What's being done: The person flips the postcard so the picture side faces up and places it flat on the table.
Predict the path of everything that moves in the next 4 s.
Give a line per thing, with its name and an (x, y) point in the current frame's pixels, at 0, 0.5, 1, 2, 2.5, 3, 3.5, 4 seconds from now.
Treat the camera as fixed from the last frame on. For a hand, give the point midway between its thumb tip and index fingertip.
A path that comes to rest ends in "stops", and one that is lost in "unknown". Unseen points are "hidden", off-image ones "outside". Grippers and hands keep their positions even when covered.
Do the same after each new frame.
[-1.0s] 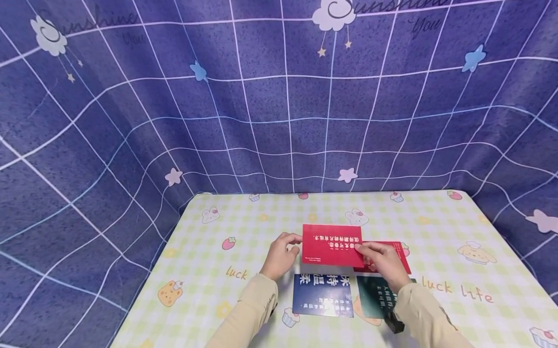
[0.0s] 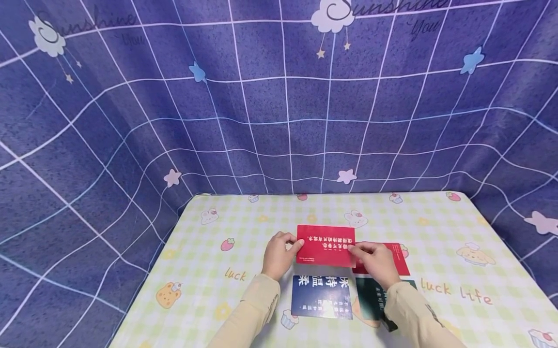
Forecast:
red postcard with white text: (326, 246) (322, 247) (321, 248) (321, 253) stops
left hand: (295, 243) (293, 248) (291, 251) (291, 257) stops
right hand: (343, 247) (339, 248) (338, 254) stops

